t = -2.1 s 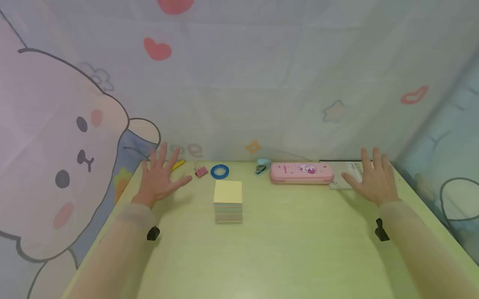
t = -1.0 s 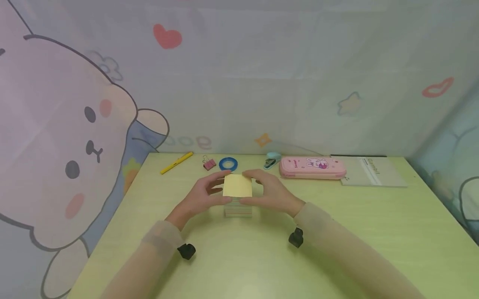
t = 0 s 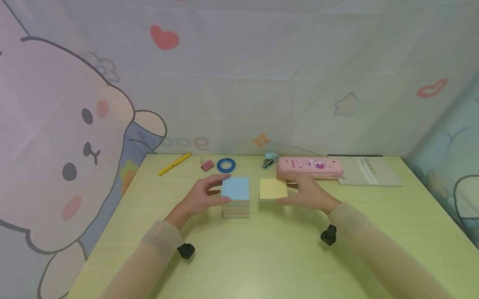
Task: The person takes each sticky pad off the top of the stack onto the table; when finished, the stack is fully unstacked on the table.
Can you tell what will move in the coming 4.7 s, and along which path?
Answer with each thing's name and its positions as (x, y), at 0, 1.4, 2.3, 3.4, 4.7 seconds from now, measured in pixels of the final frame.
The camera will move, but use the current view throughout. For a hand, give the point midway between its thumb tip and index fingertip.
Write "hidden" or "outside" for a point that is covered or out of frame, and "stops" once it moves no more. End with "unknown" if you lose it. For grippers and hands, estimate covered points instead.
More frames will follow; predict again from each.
yellow sticky pad: (273, 189) (263, 205) (265, 211) stops
blue sticky pad: (236, 189) (236, 189) (236, 188) (298, 197) (289, 205)
right hand: (271, 187) (258, 201) (235, 187) (291, 193) (282, 201)

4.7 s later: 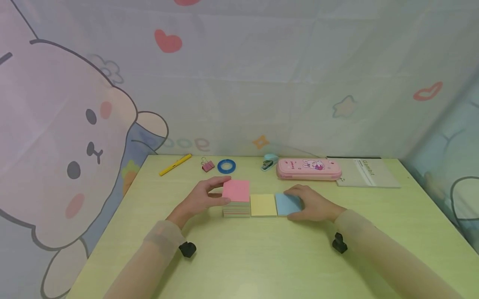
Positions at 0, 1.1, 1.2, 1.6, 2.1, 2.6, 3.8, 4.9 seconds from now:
pink sticky pad: (237, 190) (238, 190) (243, 190) (282, 192) (318, 200) (316, 204) hidden (315, 205)
right hand: (281, 201) (238, 188) (242, 188) (277, 188) (311, 196) (307, 201) (277, 186) (235, 190)

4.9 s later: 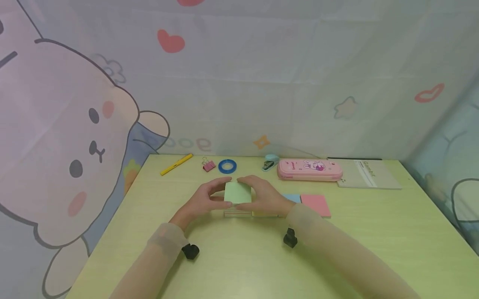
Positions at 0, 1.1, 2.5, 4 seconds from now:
green sticky pad: (238, 193) (332, 195) (341, 206) (342, 206)
right hand: (236, 190) (320, 191) (328, 203) (238, 191)

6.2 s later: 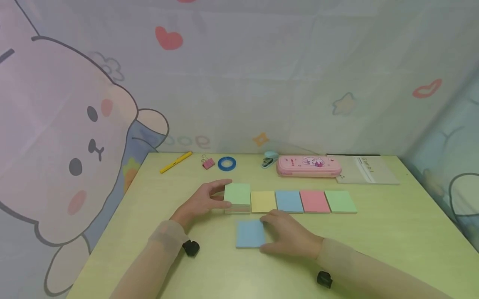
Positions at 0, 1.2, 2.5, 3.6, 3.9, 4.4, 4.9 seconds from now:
blue sticky pad: (251, 233) (238, 228) stops
green sticky pad: (237, 194) (237, 194) (237, 193) (274, 229) (272, 234) (270, 231) (266, 229)
right hand: (258, 228) (247, 223) (238, 191) (271, 224) (272, 228) (273, 226) (271, 224)

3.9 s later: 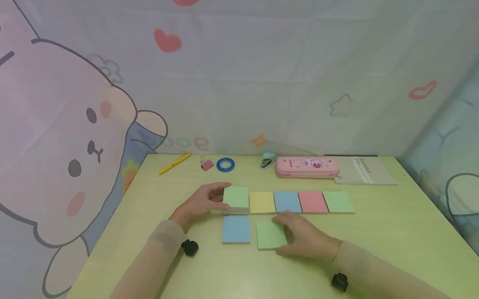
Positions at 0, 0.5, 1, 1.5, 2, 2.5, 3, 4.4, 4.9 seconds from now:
green sticky pad: (237, 197) (237, 197) (237, 197) (237, 197) (237, 197) (236, 197) (240, 194) (302, 233) (298, 231)
right hand: (270, 228) (271, 226) (269, 225) (268, 216) (248, 193) (236, 194) (241, 192) (299, 227) (297, 225)

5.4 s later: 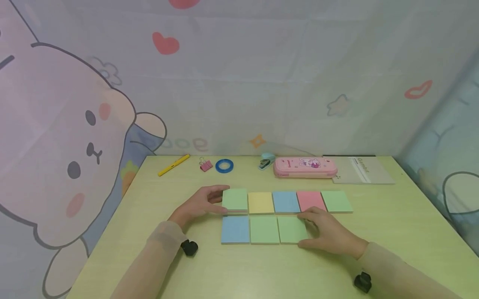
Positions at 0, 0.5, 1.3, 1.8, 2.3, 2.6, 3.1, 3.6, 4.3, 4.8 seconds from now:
green sticky pad: (235, 199) (235, 199) (235, 199) (235, 199) (235, 199) (237, 198) (280, 201) (324, 223) (326, 231) (322, 228)
right hand: (292, 224) (292, 223) (286, 209) (246, 194) (236, 197) (239, 195) (280, 198) (319, 218) (324, 225) (320, 224)

